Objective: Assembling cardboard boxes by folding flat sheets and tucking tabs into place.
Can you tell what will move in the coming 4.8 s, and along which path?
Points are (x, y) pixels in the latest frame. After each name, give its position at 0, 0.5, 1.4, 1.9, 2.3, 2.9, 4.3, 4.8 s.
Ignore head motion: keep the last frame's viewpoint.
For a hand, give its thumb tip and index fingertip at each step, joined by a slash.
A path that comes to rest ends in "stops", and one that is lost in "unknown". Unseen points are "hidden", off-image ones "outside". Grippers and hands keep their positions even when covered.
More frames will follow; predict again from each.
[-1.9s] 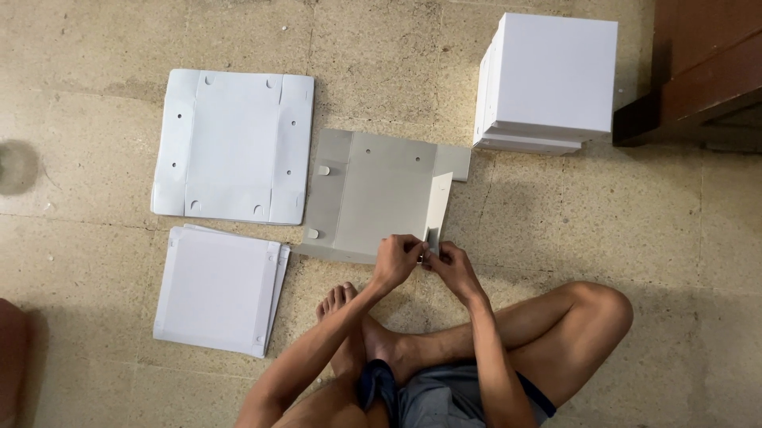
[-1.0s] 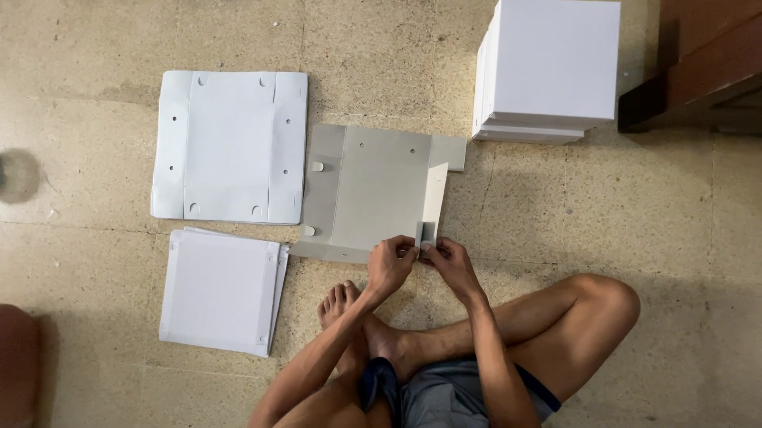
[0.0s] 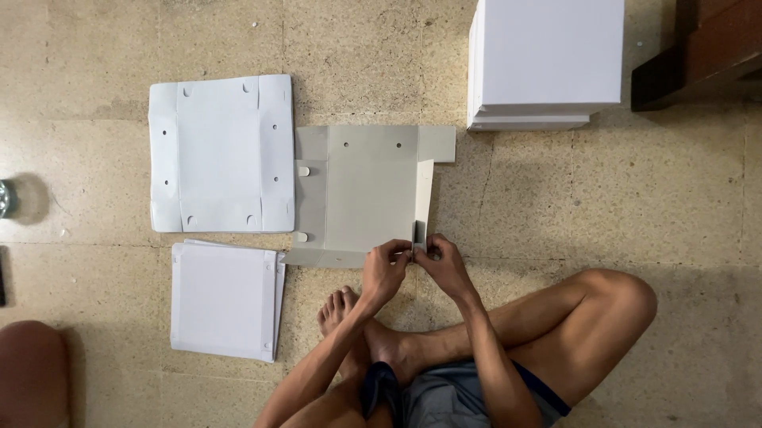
grey and white cardboard box: (370, 196) (369, 197) (371, 200) (378, 200) (365, 214) (375, 199) (370, 201) (366, 202)
left hand: (405, 254)/(411, 248) (402, 247)/(407, 245) (416, 182)/(416, 174) (442, 140)/(449, 140) (408, 145)/(422, 150) (426, 175)/(428, 171) (428, 178)/(431, 169) (433, 184)/(434, 172)
right hand: (412, 251)/(422, 260) (418, 245)/(419, 253) (422, 249)/(428, 267) (426, 252)/(431, 270) (421, 254)/(425, 272) (433, 241)/(445, 242) (438, 163)/(437, 173) (434, 164)/(433, 170)

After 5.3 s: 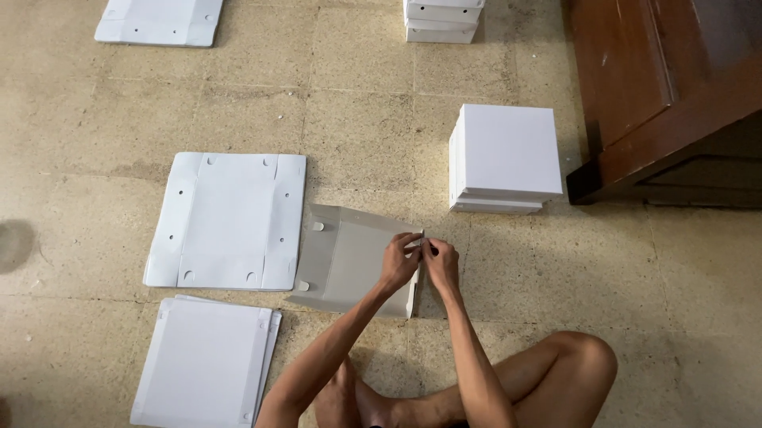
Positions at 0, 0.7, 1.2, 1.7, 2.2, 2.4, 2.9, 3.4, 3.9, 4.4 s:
grey and white cardboard box: (361, 264) (366, 258) (367, 262) (367, 260) (368, 261) (379, 254) (384, 249) (373, 232) (360, 226) (361, 229)
left hand: (419, 248)/(422, 234) (418, 272)/(408, 262) (425, 303)/(426, 311) (422, 301)/(422, 309) (419, 305)/(420, 313) (412, 310)/(412, 320) (337, 305)/(348, 296) (331, 260)/(331, 243) (399, 284)/(396, 281) (388, 277)/(390, 272)
right hand: (426, 237)/(420, 252) (420, 235)/(427, 246) (421, 233)/(426, 241) (422, 233)/(429, 241) (426, 236)/(431, 246) (441, 251)/(445, 259) (431, 258)/(452, 244) (417, 261)/(437, 244) (418, 295)/(404, 267) (415, 291)/(406, 269)

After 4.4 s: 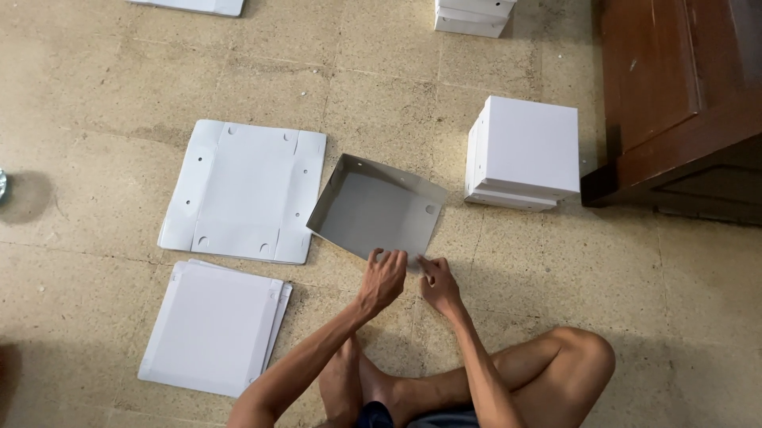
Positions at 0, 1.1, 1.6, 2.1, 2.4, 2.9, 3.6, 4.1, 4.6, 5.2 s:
grey and white cardboard box: (376, 214) (377, 215) (373, 222) (372, 223) (371, 221) (366, 221) (379, 222) (399, 235) stops
left hand: (399, 264)/(402, 259) (393, 255)/(394, 255) (407, 251)/(402, 215) (405, 252)/(417, 212) (402, 251)/(416, 211) (413, 231)/(415, 205) (411, 236)/(400, 216) (358, 262)/(356, 262) (355, 271)/(352, 276) (353, 272)/(349, 279)
right hand: (424, 280)/(417, 259) (436, 215)/(441, 220) (420, 221)/(417, 212) (429, 239)/(427, 222) (428, 261)/(441, 250) (411, 260)/(408, 242) (420, 258)/(418, 267) (433, 266)/(442, 273) (436, 265)/(441, 275) (434, 269)/(437, 278)

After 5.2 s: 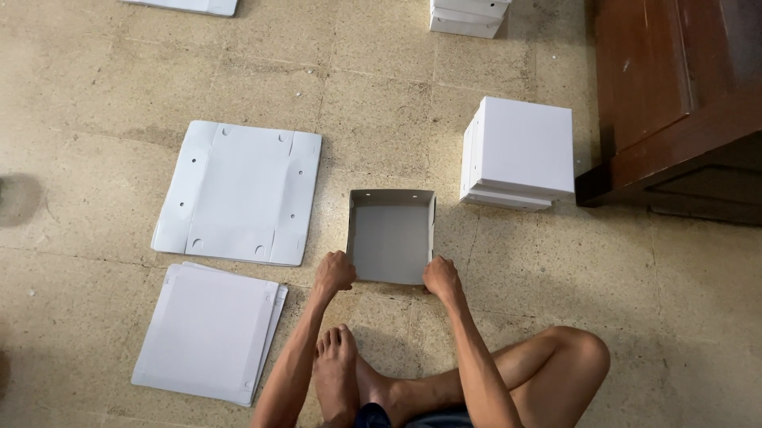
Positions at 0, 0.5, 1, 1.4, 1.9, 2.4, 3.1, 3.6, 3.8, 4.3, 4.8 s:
grey and white cardboard box: (391, 237) (390, 239) (388, 240) (385, 238) (382, 233) (384, 232) (384, 234) (384, 235) (383, 238) (380, 236) (374, 240)
left hand: (348, 272)/(344, 279) (348, 278)/(342, 282) (343, 266)/(334, 257) (426, 267)/(422, 263) (429, 263)/(420, 263) (418, 261)/(415, 269) (420, 261)/(415, 273) (421, 264)/(420, 270) (416, 271)/(420, 264) (414, 269)/(413, 266) (398, 263)/(404, 262)
right hand: (429, 267)/(432, 276) (429, 268)/(431, 275) (426, 270)/(428, 276) (428, 271)/(427, 276) (434, 272)/(426, 267) (433, 271)/(426, 275) (430, 270)/(425, 275) (427, 271)/(423, 277) (425, 272)/(422, 278) (428, 269)/(420, 283) (414, 277)/(417, 290)

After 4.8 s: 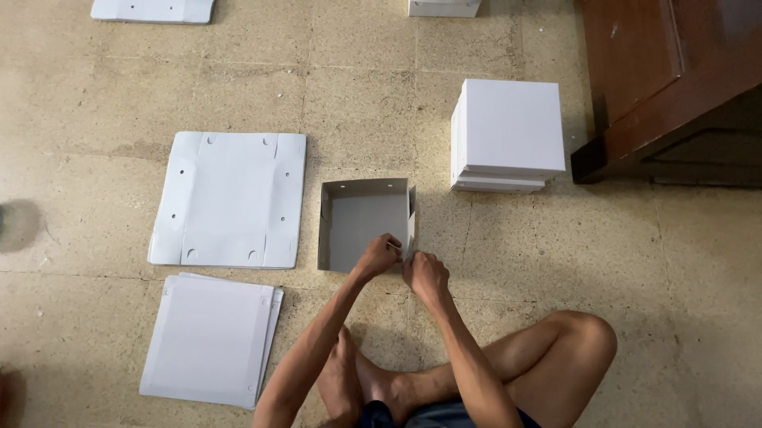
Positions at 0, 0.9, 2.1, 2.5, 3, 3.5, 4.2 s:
left hand: (393, 249)/(400, 247) (411, 207)/(410, 208) (409, 217)/(411, 214) (410, 218)/(413, 209) (414, 216)/(416, 205) (332, 204)/(322, 181) (331, 207)/(343, 187)
right hand: (409, 261)/(413, 274) (416, 208)/(419, 218) (410, 210)/(410, 219) (420, 207)/(416, 226) (412, 202)/(411, 213) (405, 207)/(410, 203) (408, 198)/(406, 205)

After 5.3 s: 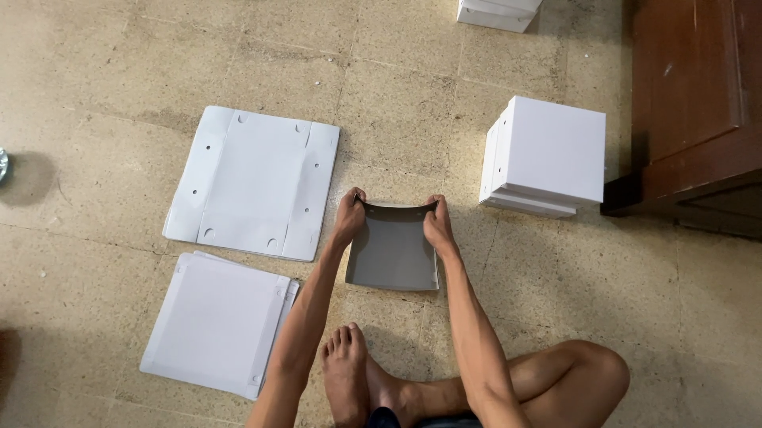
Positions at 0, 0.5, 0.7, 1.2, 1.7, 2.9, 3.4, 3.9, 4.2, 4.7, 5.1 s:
grey and white cardboard box: (394, 246) (395, 244) (396, 241) (398, 243) (395, 245) (408, 218) (412, 177) (412, 189) (411, 205) (415, 197) (415, 197)
left hand: (357, 203)/(366, 201) (359, 202)/(369, 199) (363, 204)/(363, 187) (362, 293)/(345, 258) (357, 288)/(345, 263) (371, 254)/(360, 235) (374, 211)/(363, 197) (376, 229)/(366, 210) (377, 252)/(364, 227) (376, 280)/(347, 254) (369, 331)/(354, 316)
right hand: (434, 208)/(427, 201) (434, 208)/(428, 202) (427, 211)/(428, 199) (421, 306)/(440, 272) (423, 303)/(435, 289) (433, 273)/(434, 274) (437, 226)/(438, 225) (437, 243)/(442, 239) (437, 260)/(440, 256) (430, 274)/(440, 261) (275, 294)/(284, 265)

